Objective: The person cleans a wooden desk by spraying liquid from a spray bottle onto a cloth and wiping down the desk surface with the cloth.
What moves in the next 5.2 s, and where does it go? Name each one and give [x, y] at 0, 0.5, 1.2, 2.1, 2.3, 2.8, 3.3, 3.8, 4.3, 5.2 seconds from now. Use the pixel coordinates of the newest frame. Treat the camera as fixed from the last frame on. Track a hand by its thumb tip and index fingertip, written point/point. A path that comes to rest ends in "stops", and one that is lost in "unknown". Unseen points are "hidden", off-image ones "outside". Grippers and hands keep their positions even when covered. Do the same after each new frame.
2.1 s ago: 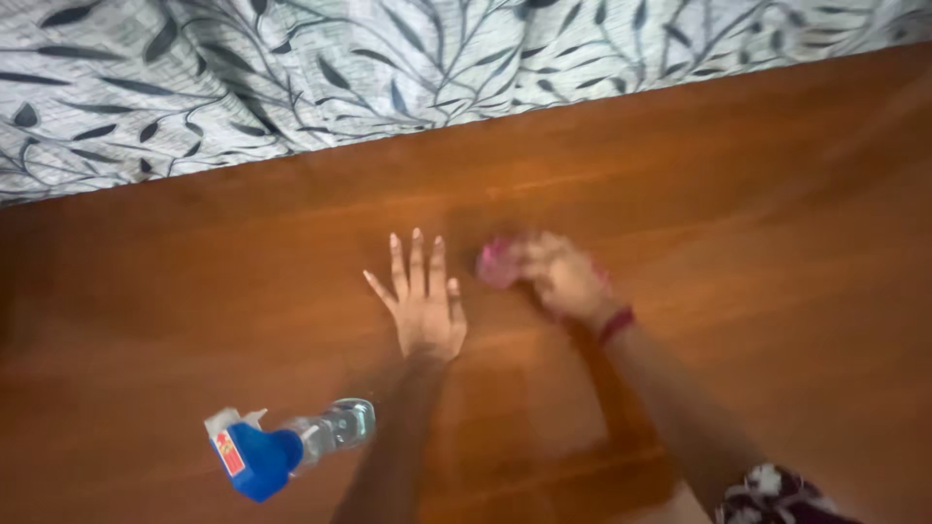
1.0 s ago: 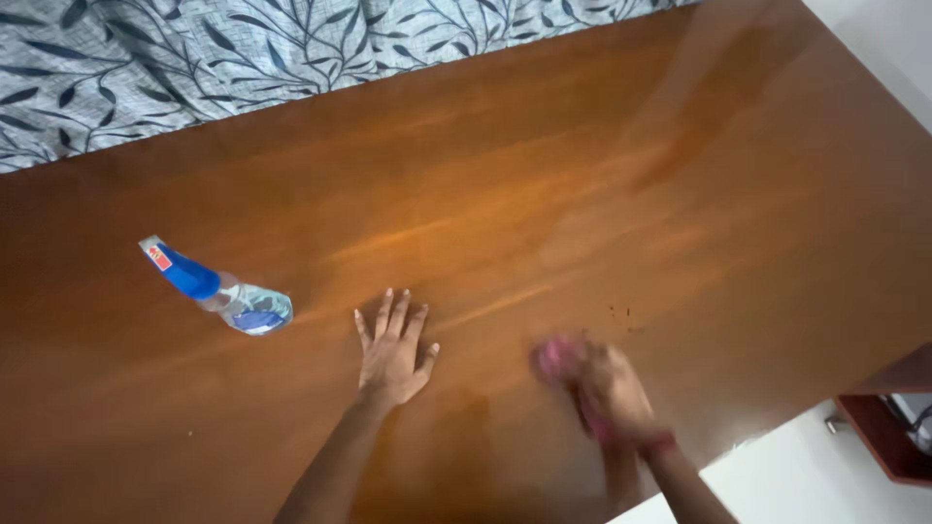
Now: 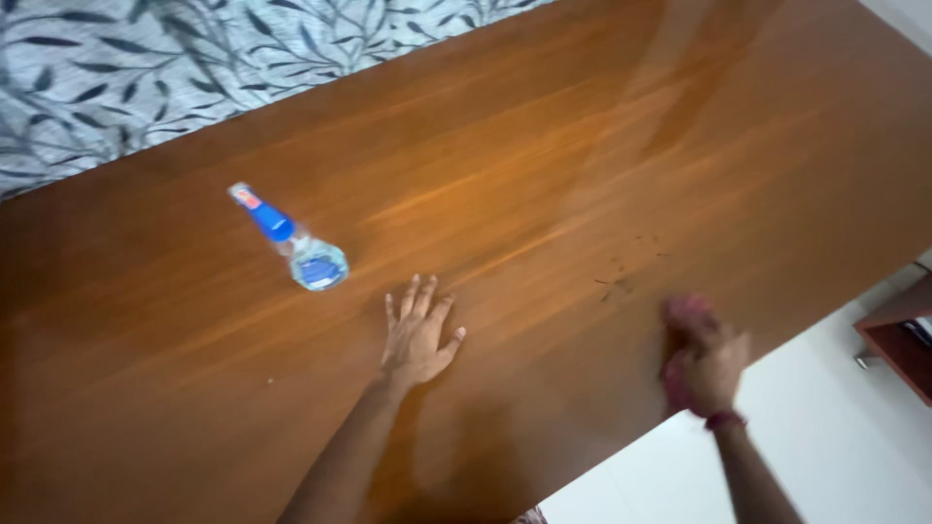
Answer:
pink cloth: [687, 338] [598, 300] [537, 280] [496, 230] [487, 225] [469, 214] [485, 219] [479, 236] [489, 265] [396, 112]
clear spray bottle with blue head: [296, 245] [296, 245] [385, 250] [425, 290] [416, 288] [398, 284] [317, 259] [234, 271] stops
left hand: [459, 332]/[446, 296] [391, 311]/[365, 306] [394, 217]/[365, 193] [460, 255]/[448, 232] [449, 249]/[430, 236] [425, 248]/[415, 241] [331, 228]/[320, 221] [335, 277]/[260, 277] [401, 236]/[382, 220] [351, 199]/[328, 174]
right hand: [695, 347]/[673, 317] [606, 325]/[592, 290] [533, 238]/[506, 244] [501, 199]/[473, 206] [499, 201]/[470, 199] [481, 193]/[452, 185] [484, 215]/[468, 177] [475, 260]/[454, 237] [495, 294]/[462, 262] [405, 135]/[372, 103]

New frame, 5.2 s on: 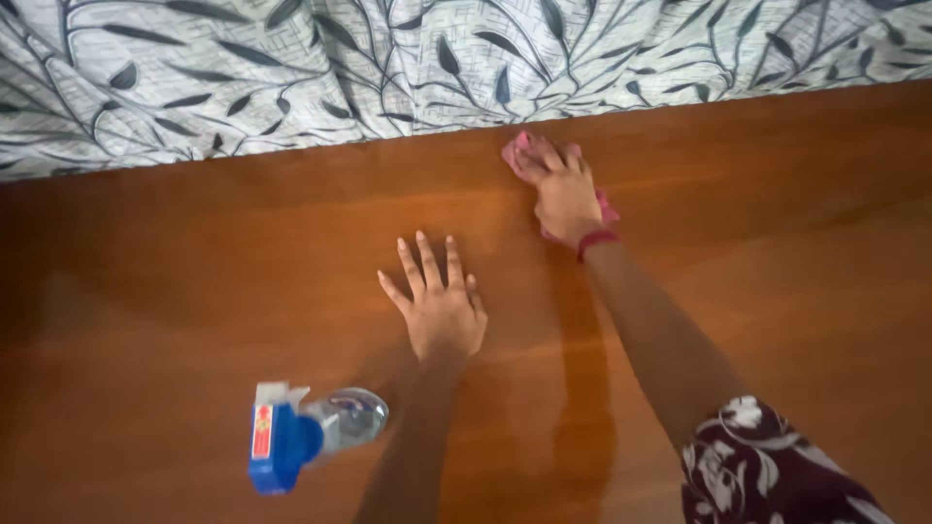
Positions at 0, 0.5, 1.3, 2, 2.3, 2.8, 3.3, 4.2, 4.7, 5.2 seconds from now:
pink cloth: [542, 172] [516, 197] [660, 365] [497, 148] [463, 171] [511, 253] [555, 351] [578, 388] [552, 286] [520, 189]
left hand: [466, 278]/[446, 237] [462, 276]/[443, 238] [459, 269]/[440, 238] [484, 264]/[440, 226] [486, 262]/[442, 230] [474, 282]/[449, 249] [483, 331]/[462, 294] [506, 293]/[484, 275] [498, 280]/[480, 252] [495, 278]/[471, 244]
right hand: [543, 201]/[516, 154] [532, 230]/[479, 192] [667, 396]/[622, 348] [503, 172]/[478, 130] [474, 204]/[434, 170] [508, 285]/[474, 260] [561, 391]/[517, 360] [577, 432]/[547, 398] [550, 314]/[519, 285] [523, 220]/[487, 193]

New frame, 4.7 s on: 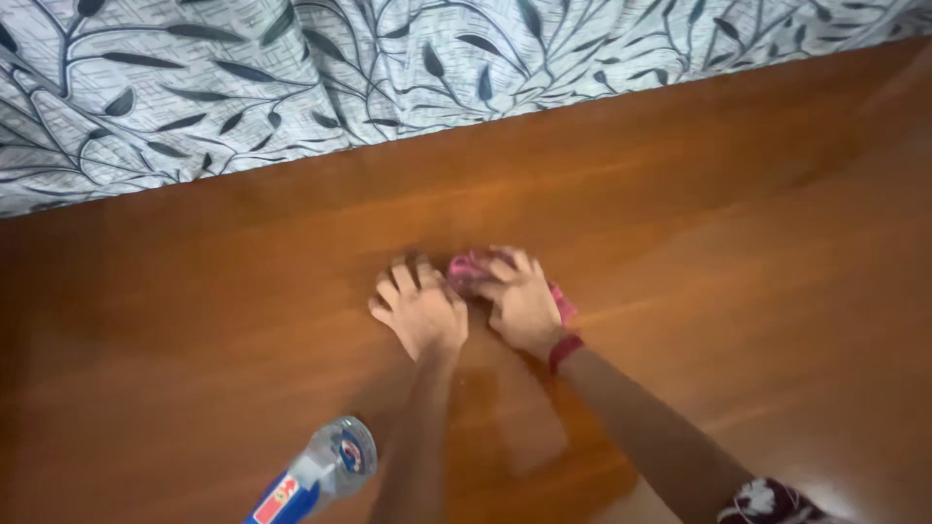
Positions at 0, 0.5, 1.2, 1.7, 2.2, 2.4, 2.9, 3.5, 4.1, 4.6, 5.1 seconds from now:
pink cloth: [492, 275] [454, 187] [542, 145] [575, 145] [442, 195] [449, 229] [499, 315] [558, 416] [614, 506] [698, 523] [757, 387]
clear spray bottle with blue head: [317, 472] [317, 472] [317, 472] [317, 472] [317, 472] [317, 472] [317, 472] [317, 472] [317, 472] [317, 472] [368, 424]
left hand: [440, 276]/[420, 251] [437, 274]/[411, 245] [436, 278]/[416, 250] [436, 276]/[414, 248] [443, 276]/[413, 245] [436, 275]/[408, 245] [462, 345]/[449, 310] [507, 452]/[494, 406] [518, 477]/[505, 430] [446, 490]/[386, 459] [398, 408]/[378, 365]
right hand: [494, 302]/[459, 278] [462, 216]/[423, 193] [537, 170]/[512, 129] [565, 172]/[551, 131] [450, 222]/[412, 199] [462, 251]/[420, 239] [516, 347]/[474, 335] [569, 439]/[528, 430] outside [713, 502]/[688, 494] [747, 371]/[764, 337]

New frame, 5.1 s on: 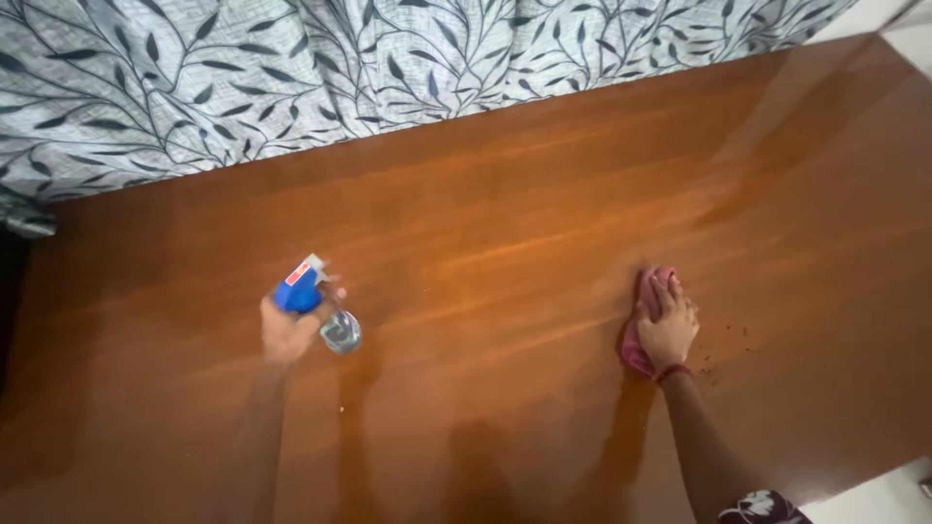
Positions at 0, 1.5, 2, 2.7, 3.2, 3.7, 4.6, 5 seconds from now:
pink cloth: [648, 317] [560, 396] [553, 372] [606, 386] [587, 482] [676, 475] [576, 444] [695, 461]
clear spray bottle with blue head: [317, 309] [443, 416] [438, 409] [420, 376] [406, 385] [394, 400] stops
left hand: [338, 293]/[326, 263] [510, 398]/[502, 378] [507, 389]/[489, 372] [447, 356]/[427, 321] [441, 380]/[364, 340] [556, 458]/[545, 400] [534, 405]/[536, 357] [527, 403]/[531, 358]
right hand: [641, 304]/[653, 275] [565, 381]/[554, 373] [566, 359]/[559, 356] [580, 391]/[596, 349] [567, 509]/[559, 472] [672, 489]/[663, 460] [571, 457]/[558, 425] [699, 456]/[684, 438]

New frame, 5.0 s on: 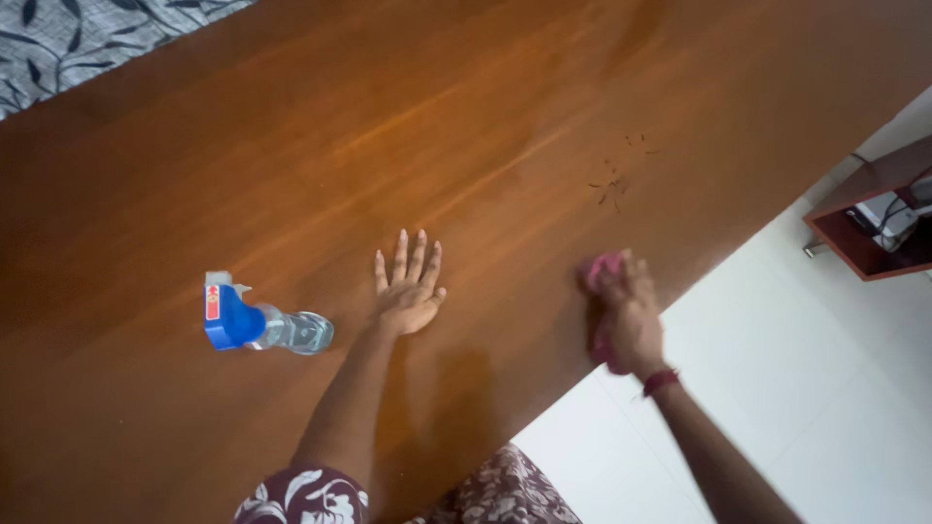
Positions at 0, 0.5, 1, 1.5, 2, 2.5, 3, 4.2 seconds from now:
pink cloth: [607, 298] [619, 253] [519, 374] [445, 268] [376, 186] [363, 164] [455, 340] [370, 194]
left hand: [445, 288]/[439, 243] [448, 282]/[442, 238] [446, 271]/[445, 240] [389, 230]/[351, 212] [369, 226]/[338, 215] [365, 234]/[342, 230] [366, 232]/[338, 226] [268, 223]/[283, 184]
right hand: [610, 292]/[596, 281] [634, 255]/[611, 211] [532, 389]/[497, 367] [427, 281]/[405, 249] [353, 197]/[336, 156] [366, 183]/[336, 140] [461, 362]/[433, 324] [363, 208]/[323, 169]

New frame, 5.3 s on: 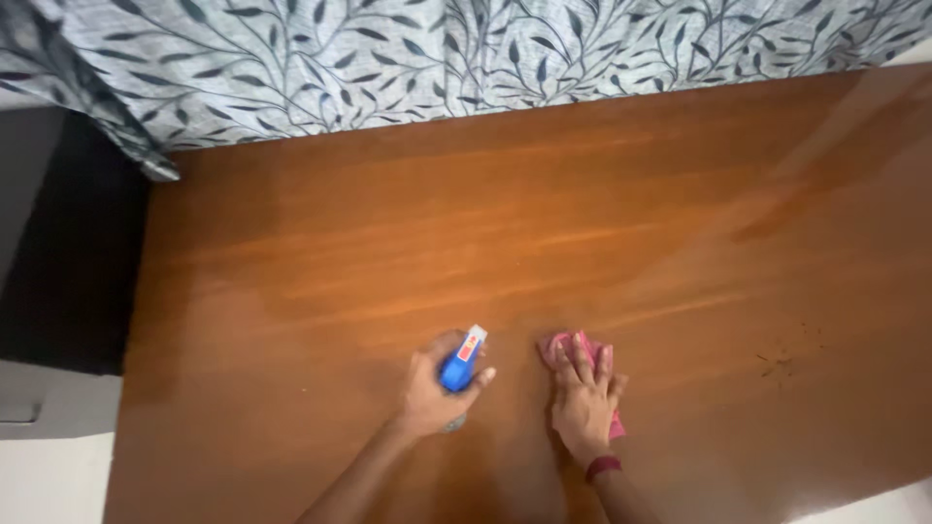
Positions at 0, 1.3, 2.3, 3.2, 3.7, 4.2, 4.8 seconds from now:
pink cloth: [580, 371] [520, 291] [501, 220] [520, 364] [491, 241] [446, 143] [425, 124]
clear spray bottle with blue head: [457, 380] [421, 348] [369, 217] [345, 193] stops
left hand: [486, 367]/[476, 344] [476, 314]/[470, 306] [396, 207]/[368, 180] [438, 246]/[432, 216] [416, 220]/[402, 197] [381, 196]/[368, 171] [384, 198]/[370, 172]
right hand: [559, 380]/[554, 343] [543, 267]/[526, 246] [499, 234]/[476, 203] [515, 386]/[488, 366] [493, 259]/[464, 242] [446, 161]/[425, 136] [420, 136]/[414, 122]

